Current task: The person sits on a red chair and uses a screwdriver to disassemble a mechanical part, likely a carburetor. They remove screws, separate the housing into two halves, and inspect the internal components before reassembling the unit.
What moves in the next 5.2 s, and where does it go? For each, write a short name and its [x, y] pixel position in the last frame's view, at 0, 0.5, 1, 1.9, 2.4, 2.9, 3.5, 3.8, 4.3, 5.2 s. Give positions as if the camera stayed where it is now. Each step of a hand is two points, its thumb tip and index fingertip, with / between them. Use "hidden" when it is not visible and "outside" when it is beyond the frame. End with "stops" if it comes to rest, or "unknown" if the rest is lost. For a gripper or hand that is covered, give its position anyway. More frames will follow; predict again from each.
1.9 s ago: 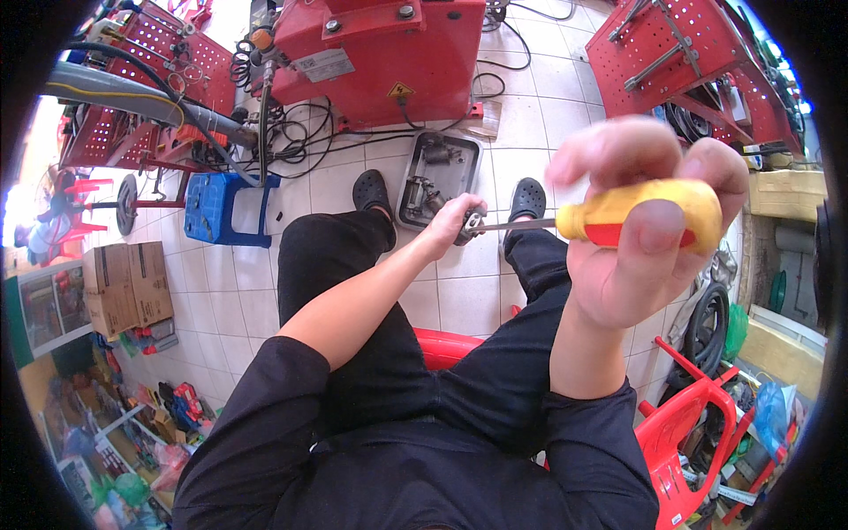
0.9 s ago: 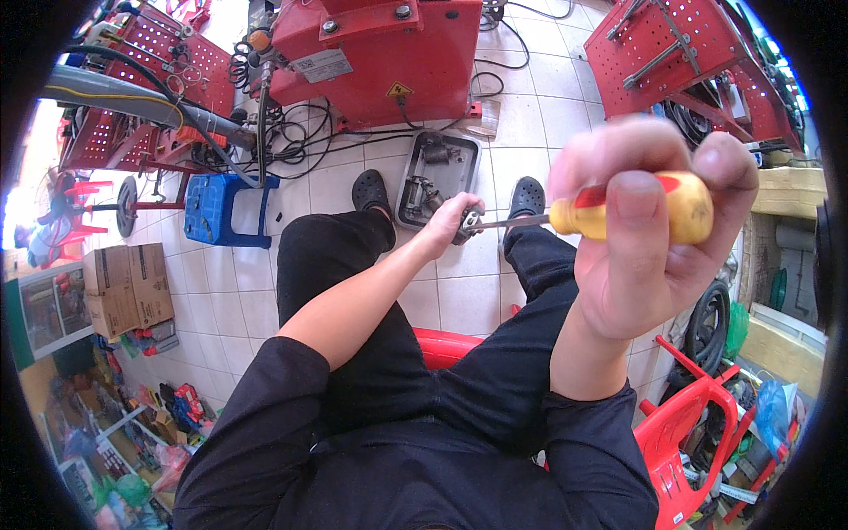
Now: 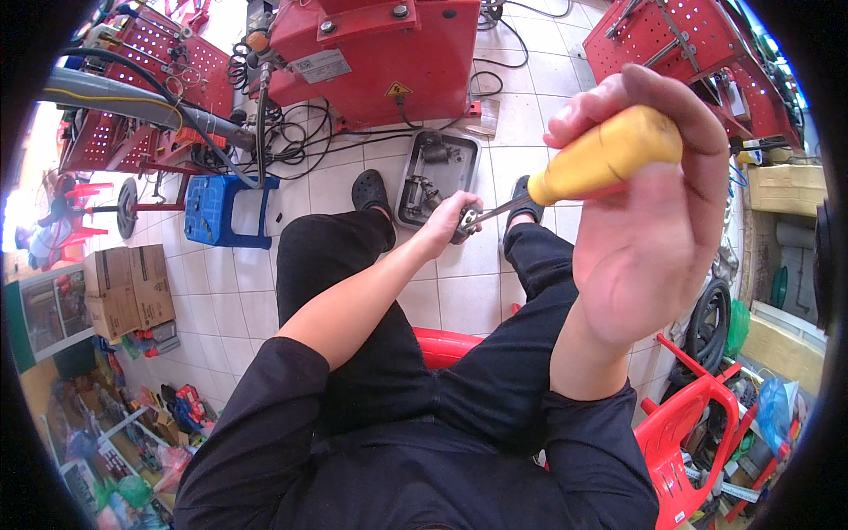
yellow and red screwdriver: [580, 170] [586, 163] [588, 176] [598, 177] [561, 152] [574, 184] [613, 203] [611, 191] [610, 174] [625, 164]
grey metal motor end cap: [466, 221] [469, 222] [466, 221] [465, 221] [462, 216] [463, 219] [470, 229] [468, 228] [469, 238] [468, 244]
left hand: [469, 195]/[482, 208] [469, 194]/[482, 209] [467, 193]/[480, 210] [465, 194]/[479, 209] [461, 189]/[474, 203] [465, 191]/[478, 208] [472, 200]/[484, 220] [472, 201]/[481, 219] [479, 210]/[486, 229] [482, 217]/[486, 235]
right hand: [662, 168]/[649, 60] [706, 188]/[653, 42] [720, 197]/[620, 56] [626, 200]/[633, 66] [594, 161]/[589, 42] [580, 207]/[598, 84] [740, 243]/[593, 144] [696, 211]/[590, 140] [745, 181]/[627, 96] [716, 114]/[660, 105]

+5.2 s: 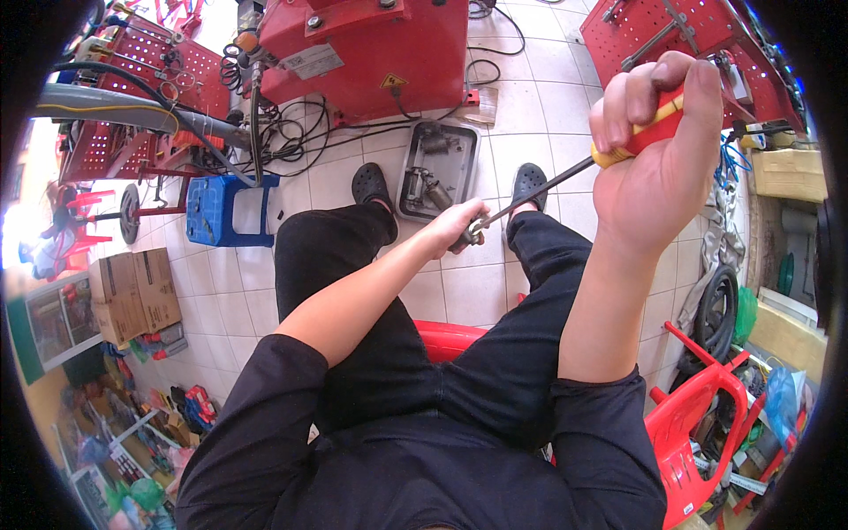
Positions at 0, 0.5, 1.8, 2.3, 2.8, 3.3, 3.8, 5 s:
yellow and red screwdriver: [623, 143] [629, 129] [649, 147] [594, 134] [567, 104] [575, 133] [535, 130] hidden
grey metal motor end cap: [469, 235] [467, 233] [468, 213] [460, 190] [411, 150] [414, 150] [415, 146] [411, 104]
left hand: [482, 206]/[487, 224] [479, 205]/[484, 222] [466, 185]/[477, 198] [458, 171]/[458, 175] [386, 127]/[414, 131] [387, 135]/[425, 132] [383, 130]/[421, 123] [383, 83]/[423, 82]
right hand: [718, 87]/[657, 79] [707, 81]/[649, 70] [752, 119]/[680, 84] [614, 54]/[617, 46] [587, 66]/[580, 53] [605, 68]/[597, 60] [544, 69]/[542, 68] [433, 209]/[445, 197]

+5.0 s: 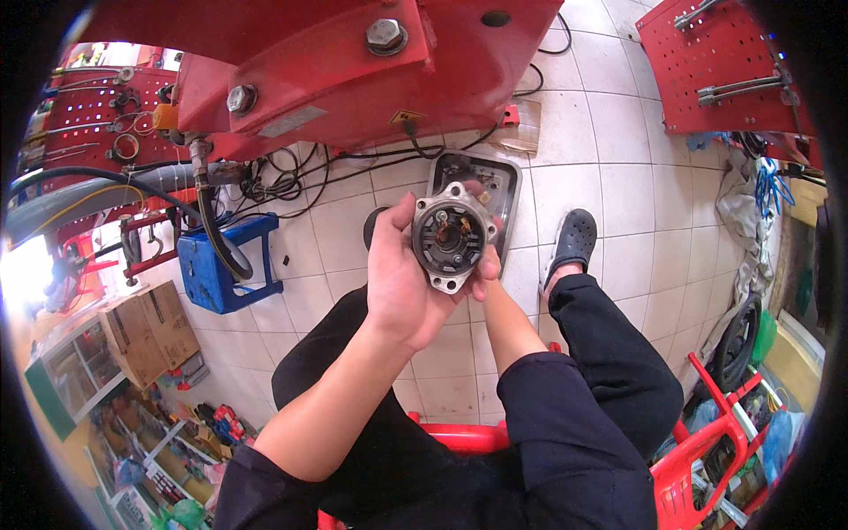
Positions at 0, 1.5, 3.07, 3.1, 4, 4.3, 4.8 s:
yellow and red screwdriver: hidden [522, 450] [522, 470] [522, 473] [492, 493] [491, 508] [520, 495]
grey metal motor end cap: [450, 237] [401, 494] [462, 521] [465, 522] outside outside outside
cylindrical motor body with shaft: hidden [481, 377] [487, 404] [488, 407] [464, 458] [470, 475] [487, 428]
left hand: [400, 195]/[470, 183] [348, 514]/[387, 477] outside outside outside outside outside
right hand: [464, 258]/[478, 241] [462, 468]/[496, 420] [461, 488]/[486, 444] [461, 490]/[485, 447] [491, 494]/[478, 470] [496, 512]/[483, 491] [457, 508]/[457, 459]

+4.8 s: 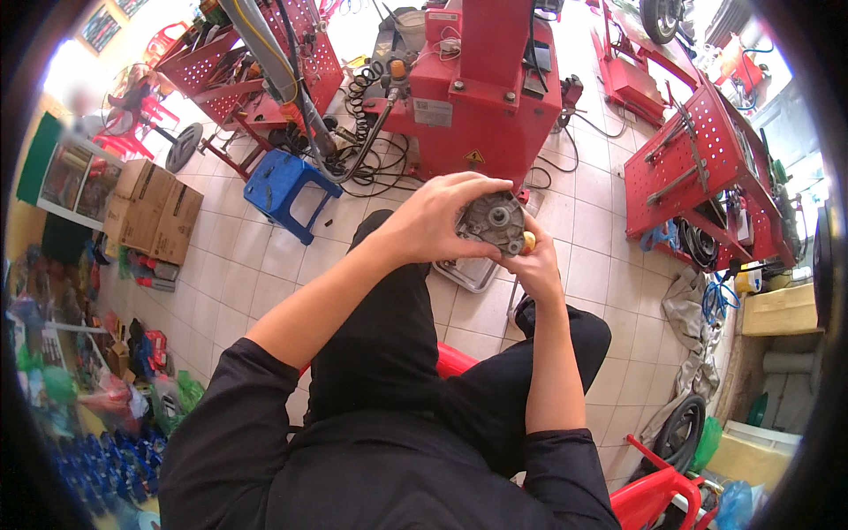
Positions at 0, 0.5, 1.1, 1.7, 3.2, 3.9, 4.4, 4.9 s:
yellow and red screwdriver: [527, 244] [514, 242] [513, 244] [509, 230] [491, 236] [487, 233] [507, 233] [516, 245]
grey metal motor end cap: [496, 221] [478, 219] [472, 230] [415, 185] [423, 206] [423, 203] [455, 213] [473, 210]
cylindrical motor body with shaft: [501, 238] [492, 233] [492, 237] [490, 216] [472, 219] [471, 217] [486, 220] [500, 221]
left hand: [490, 251]/[508, 184] [471, 246]/[487, 191] [457, 248]/[485, 200] [420, 211]/[435, 164] [427, 238]/[436, 180] [419, 234]/[431, 179] [432, 233]/[480, 196] [470, 259]/[474, 163]

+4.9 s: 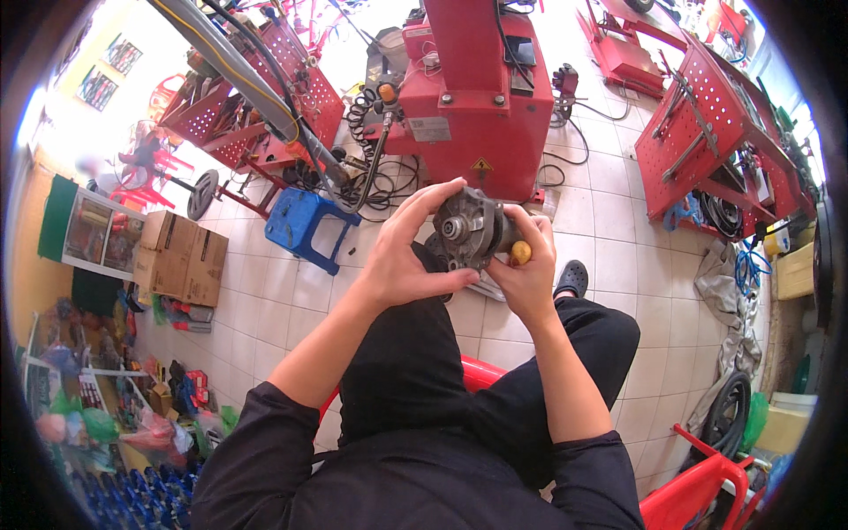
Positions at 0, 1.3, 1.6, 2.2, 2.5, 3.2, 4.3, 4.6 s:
yellow and red screwdriver: [519, 253] [508, 254] [502, 257] [509, 311] [547, 243] [517, 276] [515, 292] [520, 301]
grey metal motor end cap: [464, 228] [460, 226] [454, 228] [501, 213] [477, 207] [474, 267] [462, 293] [461, 306]
cylindrical motor body with shaft: [500, 232] [489, 230] [483, 232] [484, 242] [461, 228] [451, 278] [439, 308] [438, 322]
left hand: [470, 276]/[457, 180] [467, 269]/[455, 187] [465, 270]/[450, 191] [505, 271]/[504, 223] [487, 248]/[483, 227] [448, 299]/[437, 265] [445, 339]/[472, 303] [446, 354]/[484, 312]
right hand: [485, 257]/[503, 208] [487, 255]/[502, 209] [484, 258]/[497, 212] [482, 264]/[483, 233] [521, 249]/[514, 217] [481, 299]/[471, 238] [480, 323]/[462, 261] [485, 339]/[460, 275]

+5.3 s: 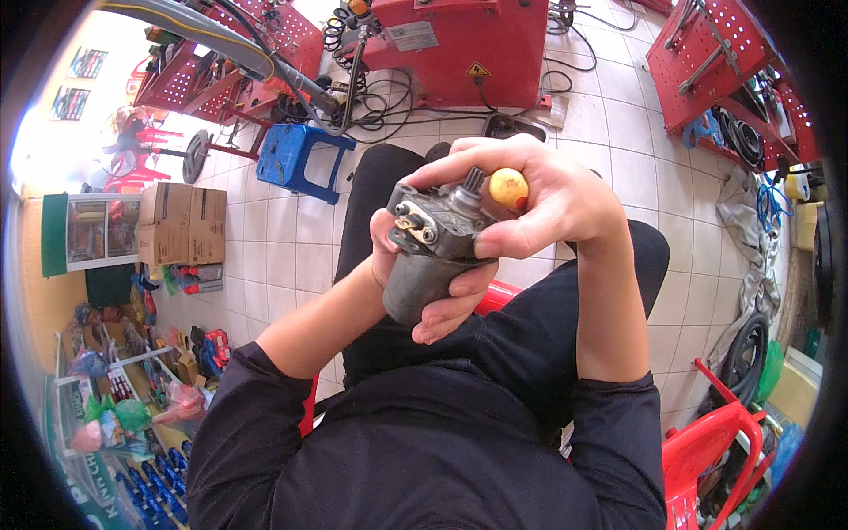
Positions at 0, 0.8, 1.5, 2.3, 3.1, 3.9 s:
yellow and red screwdriver: [509, 189] [520, 185] [507, 173] [573, 177] [584, 182] [581, 192]
grey metal motor end cap: [437, 220] [451, 206] [451, 172] [573, 107] [592, 115] [595, 124]
cylindrical motor body with shaft: [419, 281] [433, 253] [436, 203] [413, 188] [410, 210] [417, 213]
left hand: [402, 227]/[453, 282] [459, 265]/[493, 220] [464, 224]/[439, 172] [435, 224]/[417, 164] [437, 249]/[425, 183] [448, 250]/[425, 171]
right hand: [482, 250]/[421, 190] [480, 241]/[447, 168] [446, 184]/[467, 153] [622, 77]/[536, 85] [658, 78]/[522, 75] [667, 98]/[519, 89]

